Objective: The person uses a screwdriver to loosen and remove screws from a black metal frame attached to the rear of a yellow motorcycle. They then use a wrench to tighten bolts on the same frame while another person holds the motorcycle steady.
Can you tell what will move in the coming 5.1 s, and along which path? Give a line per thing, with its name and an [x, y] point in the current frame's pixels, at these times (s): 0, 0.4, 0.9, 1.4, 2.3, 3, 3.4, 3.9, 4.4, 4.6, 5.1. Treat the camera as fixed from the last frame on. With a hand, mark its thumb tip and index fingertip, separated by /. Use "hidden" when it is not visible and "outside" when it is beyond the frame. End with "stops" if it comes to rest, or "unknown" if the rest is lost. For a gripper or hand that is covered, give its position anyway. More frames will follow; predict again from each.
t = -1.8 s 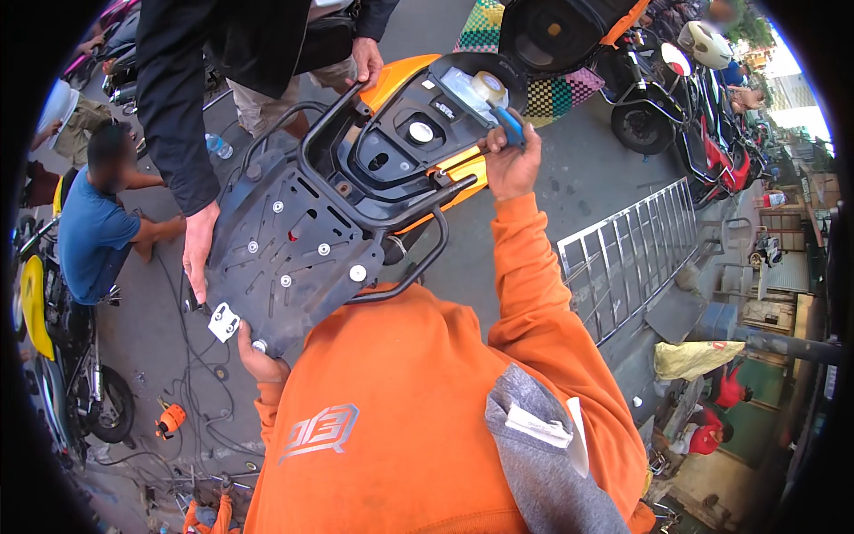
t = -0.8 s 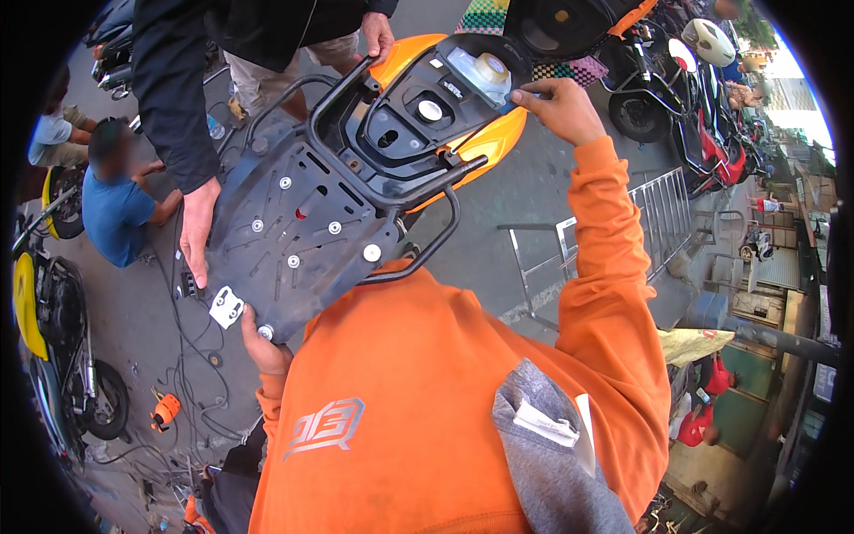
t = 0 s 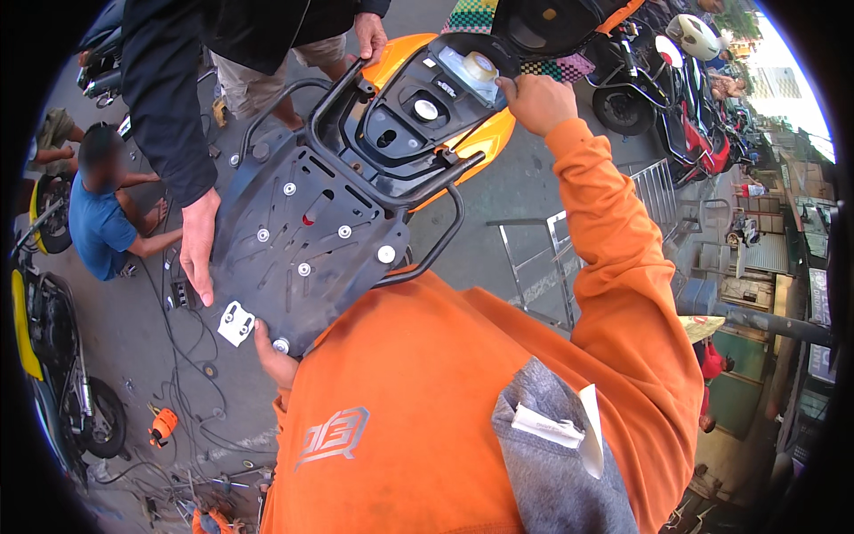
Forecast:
blue T-handle socket wrench: [502, 104] [500, 104] [513, 115] [507, 94] [523, 111] [510, 108] [516, 108] [497, 102] [493, 118] [510, 118] [494, 97]
black metal luggage rack: [334, 214] [332, 216] [328, 212] [326, 214] [326, 211] [325, 213] [326, 212] [323, 221] [297, 246] [296, 247] [307, 229]
left hand: [254, 322]/[263, 304] [252, 324]/[265, 308] [248, 319]/[257, 302] [246, 318]/[254, 301] [250, 318]/[261, 299] [253, 320]/[262, 301] [254, 320]/[261, 301] [246, 332]/[250, 313] [225, 348]/[231, 331] [226, 348]/[230, 331] [234, 335]/[236, 319]
right hand: [502, 80]/[525, 93] [499, 73]/[505, 77] [518, 92]/[510, 90] [501, 92]/[518, 86] [529, 119]/[522, 95] [507, 87]/[523, 116] [514, 111]/[515, 90] [517, 104]/[492, 90] [502, 107]/[490, 94] [500, 95]/[496, 86] [506, 106]/[508, 98]

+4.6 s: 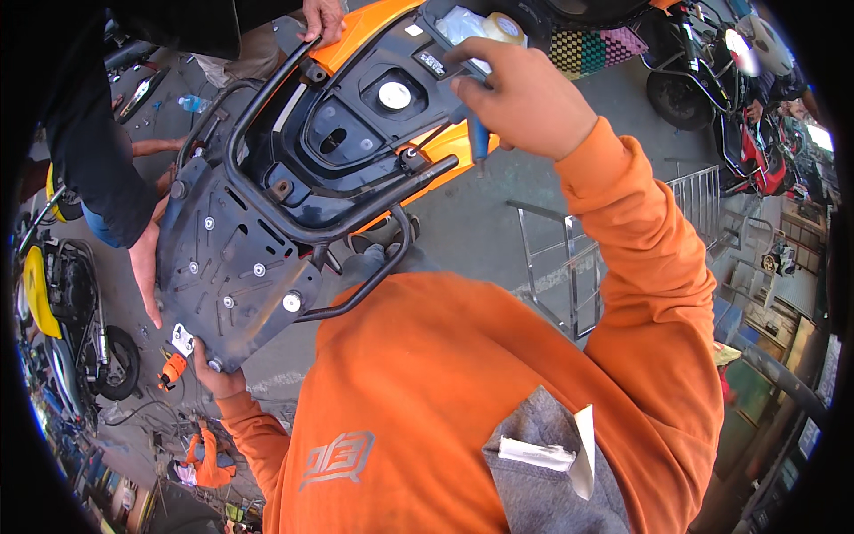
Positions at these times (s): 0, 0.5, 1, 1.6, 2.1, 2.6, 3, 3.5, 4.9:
blue T-handle socket wrench: [474, 123] [452, 90] [476, 97] [459, 117] [460, 107] [459, 85] [478, 79] [474, 109] [454, 119]
black metal luggage rack: [264, 240] [271, 225] [277, 215] [271, 222] [268, 227] [267, 231] [266, 226] [263, 226] [271, 225]
right hand: [457, 89]/[459, 73] [465, 105]/[478, 89] [463, 102]/[461, 73] [453, 99]/[480, 97] [462, 74]/[455, 67] [459, 103]/[489, 106] [457, 104]/[498, 98] [471, 121]/[459, 94] [457, 123]/[489, 134]

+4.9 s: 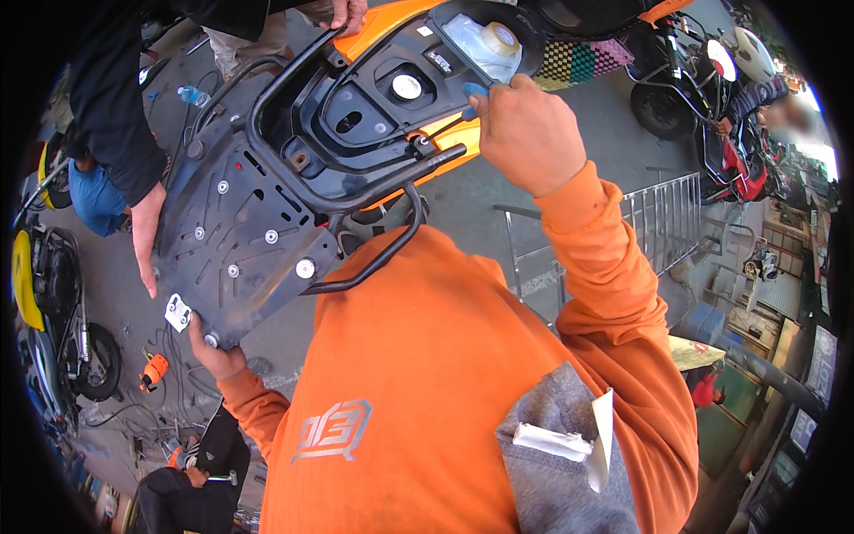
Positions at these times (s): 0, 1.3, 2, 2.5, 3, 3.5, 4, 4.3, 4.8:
blue T-handle socket wrench: [474, 101] [472, 89] [477, 88] [473, 85] [464, 107] [440, 101] [439, 100] [423, 105] [492, 89]
black metal luggage rack: [272, 210] [254, 216] [267, 209] stops
left hand: [192, 318]/[196, 300] [181, 327]/[183, 336] [432, 173]/[391, 148] [421, 149]/[408, 136] [423, 140]/[417, 138] [407, 147]/[397, 142] [385, 163]/[366, 149] [376, 168]/[352, 151] [390, 161]/[369, 144]
right hand: [477, 104]/[503, 118] [452, 96]/[455, 62] [485, 129]/[449, 95] [442, 84]/[464, 59] [484, 130]/[423, 109] [457, 115]/[449, 100] [454, 118]/[424, 116] [450, 141]/[415, 107] [429, 119]/[414, 125]

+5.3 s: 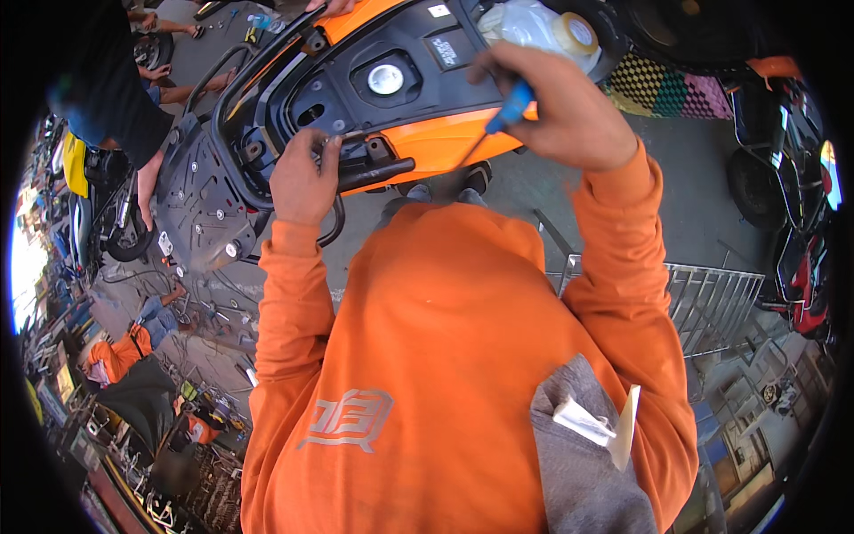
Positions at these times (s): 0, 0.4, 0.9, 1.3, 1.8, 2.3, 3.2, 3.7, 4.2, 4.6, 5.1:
blue T-handle socket wrench: [508, 109] [545, 172] [543, 200] [510, 208] [450, 200] [426, 187] [422, 181] [448, 250] [406, 271] [408, 282] [409, 285]
long silver bolt: [320, 147] [343, 157] [352, 164] [351, 168] [351, 166] [349, 165] [353, 135] [343, 125] [348, 139] [366, 153] [375, 157]
left hand: [345, 143]/[330, 145] [347, 165]/[335, 161] [353, 172]/[342, 166] [351, 176]/[339, 170] [352, 174]/[340, 165] [351, 173]/[337, 165] [353, 138]/[360, 140] [340, 123]/[350, 129] [347, 133]/[350, 134] [364, 148]/[372, 145] [374, 186]/[387, 168]
right hand: [507, 122]/[473, 79] [542, 184]/[538, 166] [539, 212]/[540, 188] [493, 215]/[504, 192] [437, 200]/[437, 184] [414, 186]/[416, 171] [417, 188]/[421, 173] [441, 262]/[452, 244] [397, 287]/[399, 270] [383, 290]/[394, 266] [379, 308]/[391, 281]

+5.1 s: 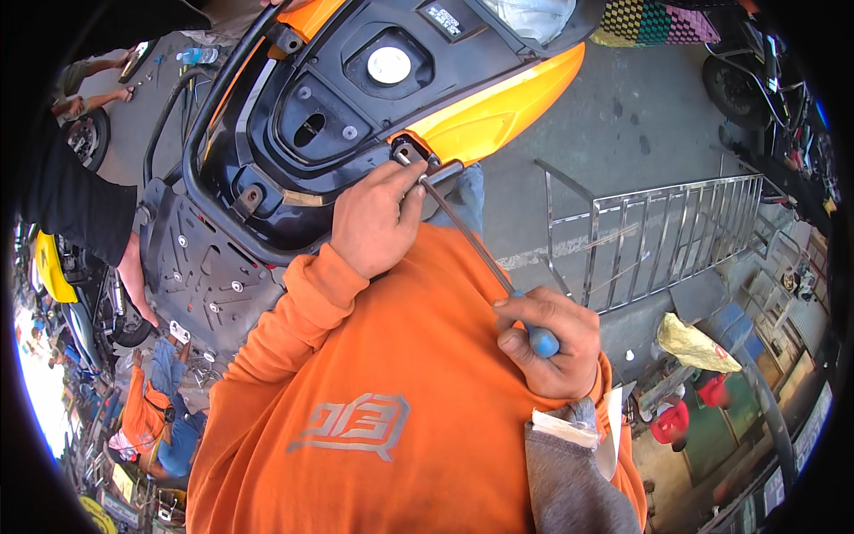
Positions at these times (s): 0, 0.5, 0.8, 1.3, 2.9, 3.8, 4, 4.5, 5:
blue T-handle socket wrench: [520, 304] [482, 273] [437, 254] [420, 242] [465, 172] [469, 184] [458, 202] [454, 195] [433, 126]
left hand: [417, 193]/[423, 168] [418, 191]/[414, 162] [411, 172]/[409, 161] [416, 176]/[405, 163] [413, 168]/[399, 142] [411, 162]/[396, 137] [409, 166]/[396, 141] [410, 165]/[406, 146] [416, 150]/[410, 146]
right hand: [492, 338]/[500, 307] [469, 326]/[469, 281] [439, 264]/[432, 231] [411, 265]/[415, 217] [462, 217]/[497, 190] [470, 235]/[478, 155] [450, 250]/[480, 181] [413, 235]/[484, 183] [433, 164]/[407, 88]

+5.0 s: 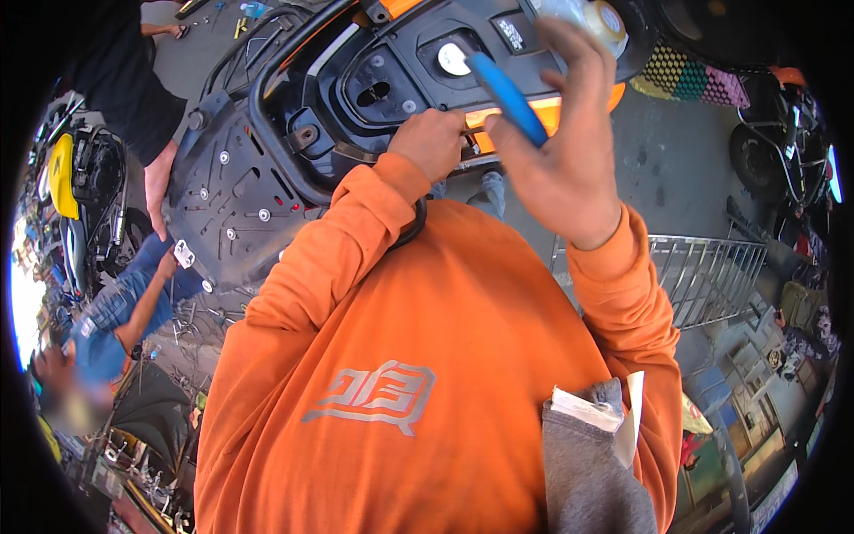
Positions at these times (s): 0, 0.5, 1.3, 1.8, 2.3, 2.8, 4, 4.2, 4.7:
blue T-handle socket wrench: [504, 101] [615, 131] [703, 209] [605, 153] [567, 167] [553, 168] [465, 147] [462, 143] hidden
long silver bolt: hidden hidden [539, 171] [577, 130] [547, 155] [517, 151] hidden hidden hidden
left hand: [460, 139]/[454, 135] [453, 130]/[441, 124] [475, 180]/[477, 226] [481, 188]/[455, 158] [424, 185]/[413, 172] [426, 172]/[416, 159] [434, 143]/[417, 119] stops
right hand: [495, 134]/[494, 66] [602, 156]/[624, 173] [678, 181]/[666, 160] [572, 121]/[542, 128] [548, 151]/[533, 143] [516, 162]/[508, 150] [468, 145]/[457, 125] [468, 139]/[462, 117] [458, 129]/[455, 101]

